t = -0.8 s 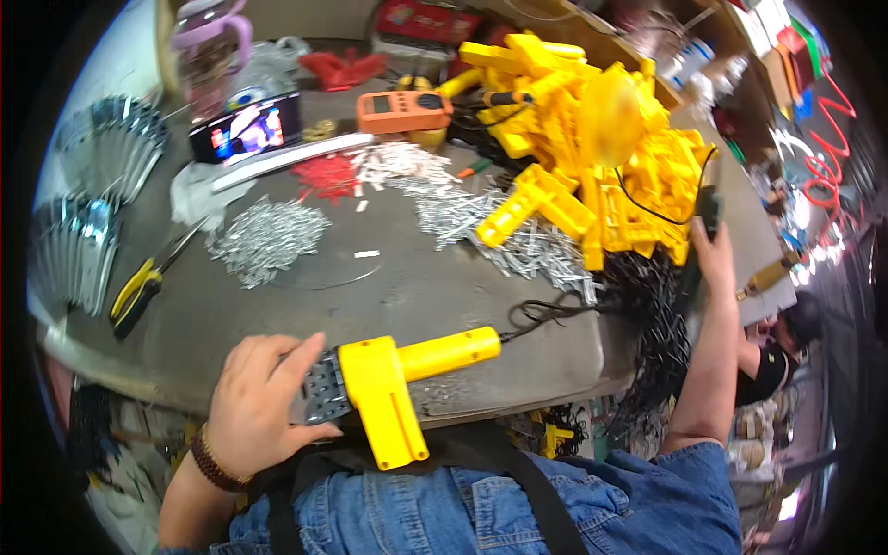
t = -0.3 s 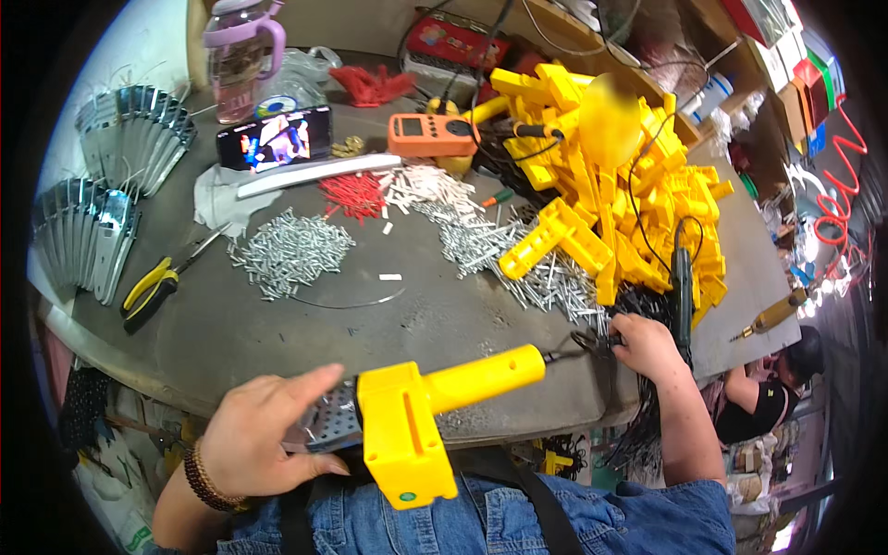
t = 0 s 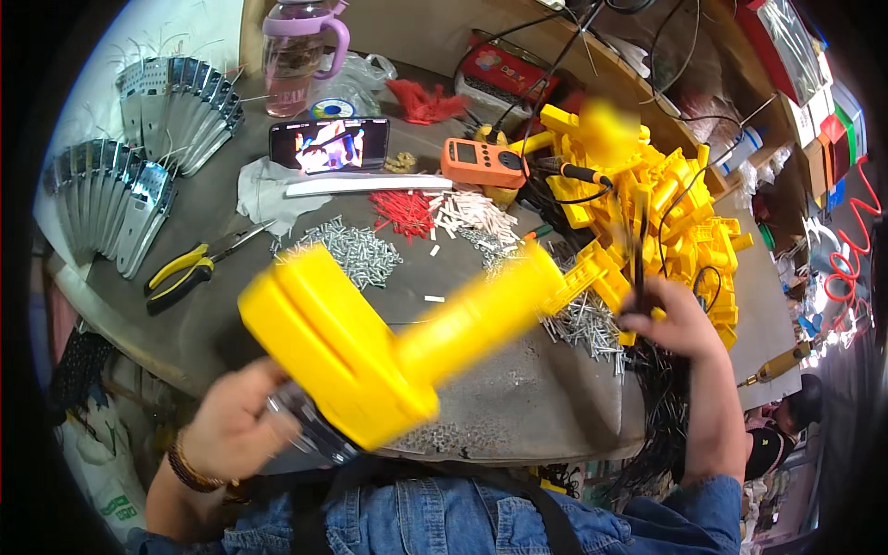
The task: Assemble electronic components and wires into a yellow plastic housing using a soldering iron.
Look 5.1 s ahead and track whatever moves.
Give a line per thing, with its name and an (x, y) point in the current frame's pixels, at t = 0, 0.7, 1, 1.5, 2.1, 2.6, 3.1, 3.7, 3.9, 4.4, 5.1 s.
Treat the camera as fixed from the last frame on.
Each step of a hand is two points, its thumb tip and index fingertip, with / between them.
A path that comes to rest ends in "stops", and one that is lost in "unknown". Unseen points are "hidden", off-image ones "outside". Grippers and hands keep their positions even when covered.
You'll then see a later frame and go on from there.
yellow welding tool with metal plate and black cord: (372, 372) (290, 260) (284, 261) (292, 263) stops
perforated metal heating plate with white wires: (143, 215) (143, 215) (139, 210) (187, 223) (365, 393) (362, 397) (345, 399) (343, 395) (336, 394) (343, 396) (355, 389)
small black spacer: hidden hidden hidden hidden (566, 220) (477, 391) (413, 400) (418, 404) (415, 403) (427, 404) (440, 411)
yellow plastic housing with handle: hidden hidden hidden hidden hidden hidden hidden hidden hidden (661, 195) (418, 376)
left hand: (297, 423)/(311, 369) (230, 326)/(209, 273) (146, 234)/(134, 216) (182, 305)/(167, 285) (443, 415)/(442, 403) (447, 412)/(459, 385) (426, 435)/(433, 369) (425, 437)/(436, 373) (425, 437)/(431, 373) (435, 436)/(438, 370) (428, 404)/(399, 306)
right hand: (624, 321)/(628, 303) (508, 135)/(516, 131) (495, 139)/(505, 133) (538, 231)/(542, 233) (559, 240)/(566, 231) (483, 432)/(487, 413) (554, 374)/(559, 357) (672, 298)/(676, 286) (642, 254)/(647, 242) (648, 199)/(660, 188) (525, 308)/(540, 311)

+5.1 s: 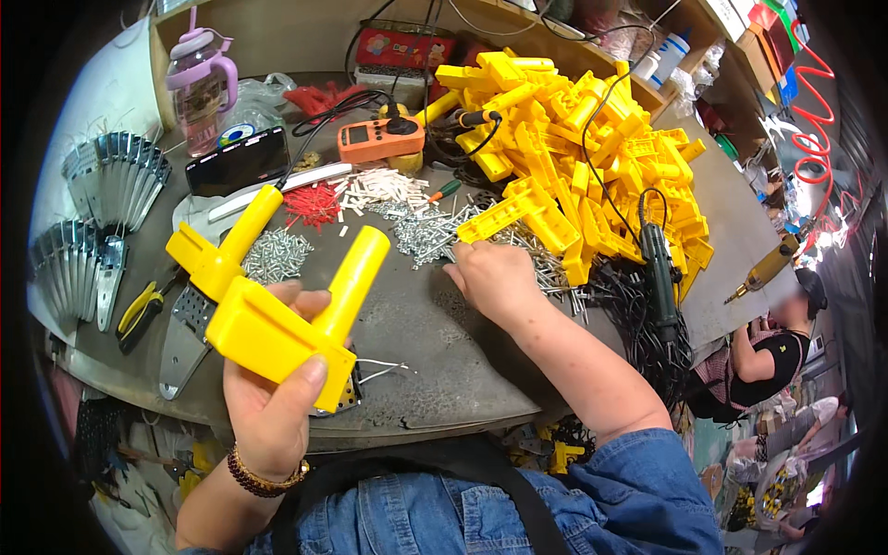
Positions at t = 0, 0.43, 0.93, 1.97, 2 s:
yellow plastic housing with handle: (305, 340) (289, 351) (298, 362) (339, 359) (341, 365)
long silver screws: (452, 255) (453, 311) (446, 320) (399, 392) (387, 385)
left hand: (314, 364)/(282, 280) (295, 377)/(273, 303) (317, 385)/(293, 313) (342, 398)/(324, 322) (353, 407)/(329, 333)
right hand: (452, 267)/(470, 267) (473, 317)/(477, 307) (454, 332)/(445, 320) (401, 441)/(408, 439) (394, 426)/(399, 422)

